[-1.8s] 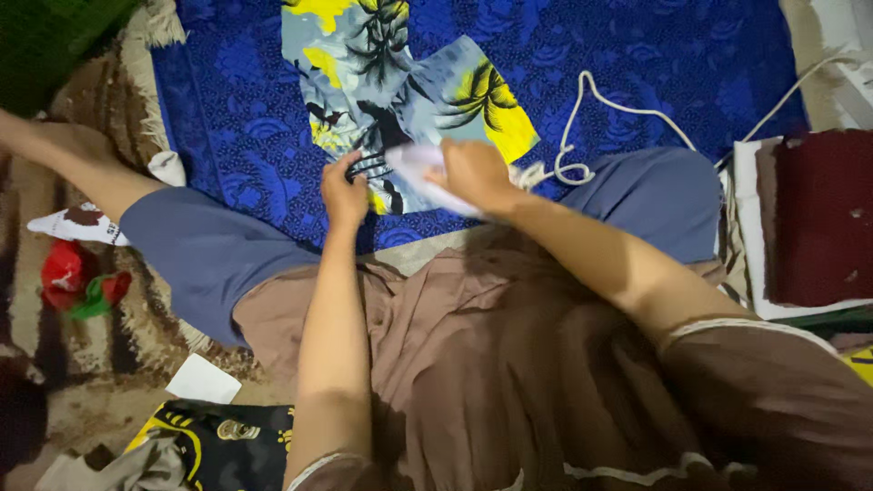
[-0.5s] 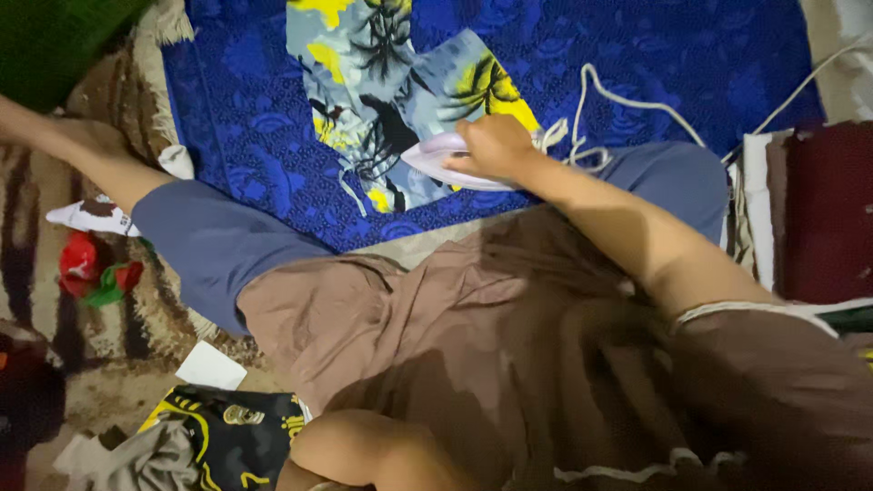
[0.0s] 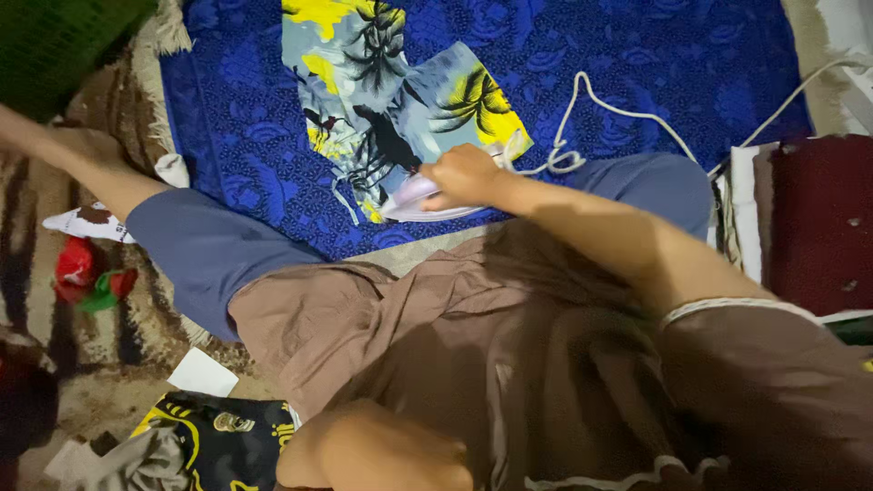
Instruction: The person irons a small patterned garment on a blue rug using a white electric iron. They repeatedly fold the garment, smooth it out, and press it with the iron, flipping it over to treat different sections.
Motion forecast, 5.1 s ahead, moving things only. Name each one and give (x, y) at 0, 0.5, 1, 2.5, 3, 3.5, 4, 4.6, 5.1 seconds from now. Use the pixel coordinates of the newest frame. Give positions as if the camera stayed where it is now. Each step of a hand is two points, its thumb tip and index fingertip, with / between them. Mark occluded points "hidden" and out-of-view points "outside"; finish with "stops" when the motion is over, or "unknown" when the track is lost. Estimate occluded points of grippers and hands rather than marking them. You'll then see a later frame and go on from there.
white electric iron: (436, 195) (498, 118) (472, 97) (434, 140) (472, 108) (576, 89) (580, 93) (580, 93) (588, 96)
blue and yellow palm-print shorts: (398, 116) (398, 116) (393, 111) (386, 106) (388, 107) (393, 113) (382, 116) (431, 192) (416, 190)
left hand: (449, 321)/(440, 289) (400, 175)/(400, 167) (361, 200)/(375, 180) (369, 200)/(365, 169) (371, 205)/(376, 186) (374, 200)/(370, 183) (337, 161)/(338, 154) (335, 140)/(346, 166) (329, 132)/(329, 151)
right hand: (428, 206)/(441, 179) (478, 113)/(505, 99) (450, 79)/(477, 68) (411, 139)/(437, 121) (451, 94)/(482, 80) (552, 70)/(592, 42) (489, 135)/(478, 118) (538, 97)/(548, 98) (528, 68)/(542, 42)

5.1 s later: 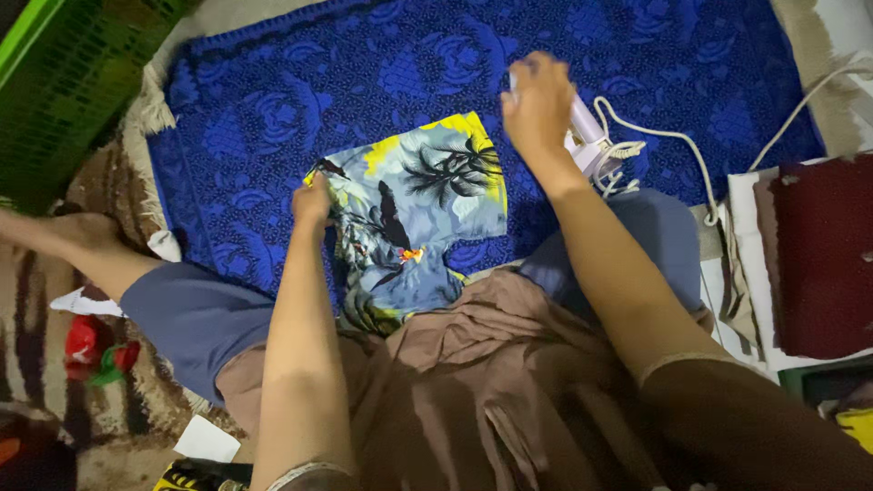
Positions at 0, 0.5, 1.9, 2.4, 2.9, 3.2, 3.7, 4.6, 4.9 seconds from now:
white electric iron: (567, 125) (539, 123) (449, 187) (443, 178) (443, 196) (429, 186) (425, 214) (402, 215) (401, 203)
blue and yellow palm-print shorts: (412, 218) (400, 214) (398, 209) (390, 205) (392, 206) (386, 208) (402, 205) stops
left hand: (320, 172)/(323, 189) (334, 191)/(328, 195) (341, 228)/(323, 221) (354, 219)/(332, 212) (428, 268)/(431, 264) (432, 274)/(435, 261) (336, 214)/(316, 217) (329, 213)/(324, 219) (329, 213)/(322, 218)
right hand: (506, 100)/(517, 74) (522, 100)/(552, 89) (434, 181)/(455, 157) (416, 176)/(438, 153) (428, 200)/(447, 178) (416, 191)/(433, 168) (411, 216)/(429, 192) (381, 222)/(397, 204) (378, 215)/(392, 197)

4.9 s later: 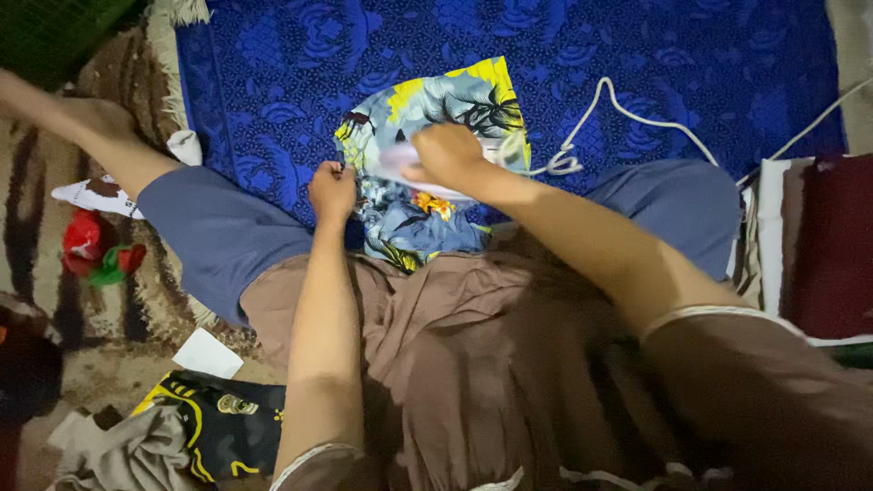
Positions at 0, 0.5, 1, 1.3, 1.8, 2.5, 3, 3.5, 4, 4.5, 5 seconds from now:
white electric iron: (436, 164) (466, 131) (401, 143) (388, 129) (395, 134) (484, 161) (511, 116) (615, 84) (629, 94) stops
blue and yellow palm-print shorts: (426, 164) (423, 177) (425, 179) (422, 181) (422, 179) (417, 181) (421, 175) (429, 175) (442, 177) (478, 194) (498, 160)
left hand: (350, 167)/(342, 171) (345, 147)/(336, 152) (338, 141)/(332, 146) (337, 143)/(333, 148) (335, 146)/(329, 149) (339, 149)/(329, 154) (374, 199)/(336, 179) (364, 211)/(348, 191) (378, 198)/(370, 158) (393, 203)/(394, 168) (412, 134)/(400, 110)
right hand: (412, 172)/(428, 156) (447, 121)/(472, 105) (382, 138)/(407, 123) (359, 122)/(383, 105) (366, 126)/(390, 110) (459, 141)/(487, 129) (492, 91)/(523, 79) (560, 102)/(578, 74) (448, 207)/(452, 182) (547, 179)/(545, 155) (576, 100)/(586, 83)

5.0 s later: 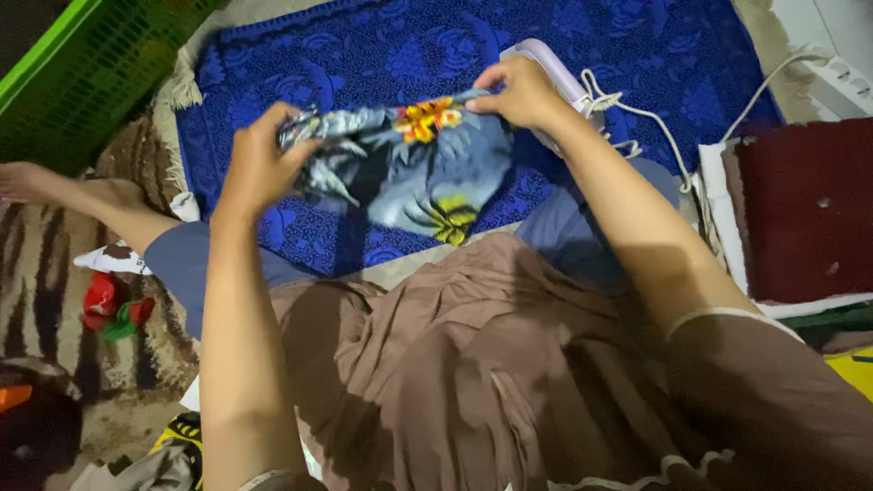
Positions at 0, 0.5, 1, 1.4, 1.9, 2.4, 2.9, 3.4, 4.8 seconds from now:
blue and yellow palm-print shorts: (406, 161) (389, 132) (413, 180) (413, 180) (416, 183) (415, 184) (416, 184) (403, 151) (364, 172)
left hand: (315, 141)/(304, 124) (380, 204)/(391, 183) (387, 205)/(369, 196) (386, 181)/(366, 179) (388, 184)/(365, 176) (390, 176)/(379, 180) (374, 180)/(379, 180) (337, 143)/(330, 130) (323, 104)/(325, 95)
right hand: (472, 106)/(478, 91) (472, 88)/(460, 85) (471, 135)/(477, 119) (462, 146)/(474, 125) (469, 127)/(478, 127) (457, 178)/(482, 159) (468, 163)/(461, 170) (469, 105)/(463, 104) (414, 199)/(419, 194)

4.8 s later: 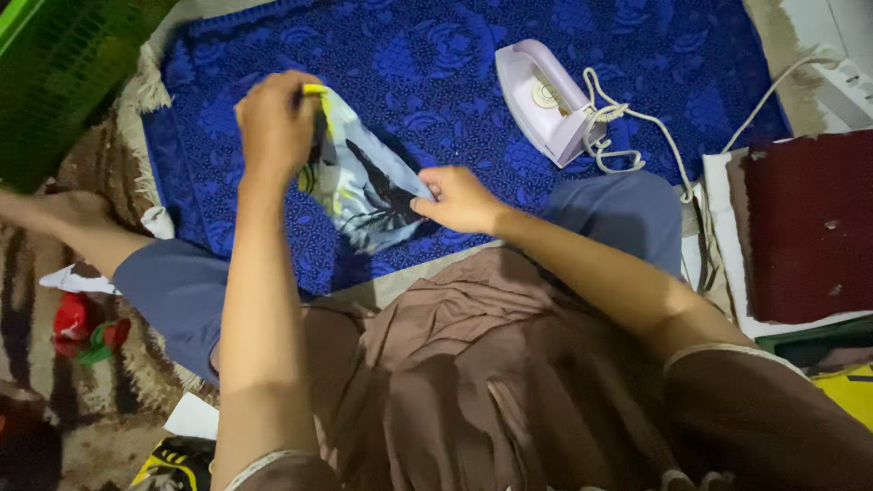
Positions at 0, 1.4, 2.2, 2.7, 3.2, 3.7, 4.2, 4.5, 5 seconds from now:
white electric iron: (544, 101) (461, 163) (430, 124) (429, 151) (439, 159) (448, 150) (461, 148) (512, 95) (528, 94)
blue and yellow palm-print shorts: (362, 177) (406, 148) (401, 152) (399, 147) (400, 148) (399, 147) (401, 148) (416, 146) (409, 154)
left hand: (314, 101)/(315, 91) (410, 175)/(379, 141) (412, 174)/(379, 144) (411, 174)/(376, 144) (413, 176)/(379, 147) (411, 175)/(379, 145) (411, 176)/(379, 146) (414, 176)/(382, 145) (452, 146)/(436, 138)
right hand: (418, 205)/(422, 198) (440, 141)/(465, 132) (410, 102)/(434, 89) (411, 132)/(435, 115) (420, 141)/(447, 124) (430, 128)/(456, 115) (446, 123)/(471, 107) (494, 67)/(528, 54) (457, 178)/(476, 159)

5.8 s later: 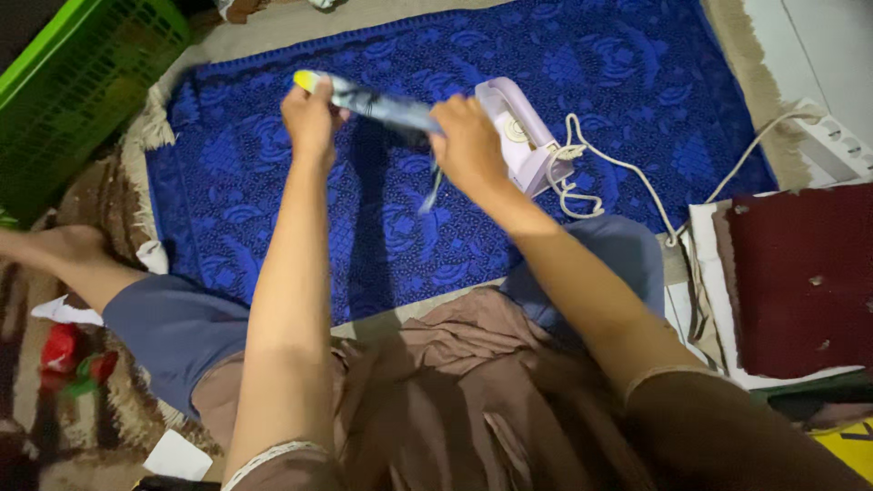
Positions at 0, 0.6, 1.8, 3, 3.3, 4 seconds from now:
white electric iron: (521, 134) (521, 134) (386, 180) (373, 199) (390, 207) (385, 159)
blue and yellow palm-print shorts: (379, 109) (406, 175) (408, 168) (406, 164) (406, 164) (394, 185)
left hand: (325, 80)/(334, 86) (356, 213)/(360, 216) (361, 212)/(364, 221) (347, 207)/(316, 196) (360, 211)/(325, 191) (367, 217)/(359, 180)
right hand: (432, 134)/(433, 120) (465, 187)/(460, 181) (369, 172)/(386, 157) (359, 186)/(380, 169) (375, 193)/(398, 178) (369, 141)/(392, 122)

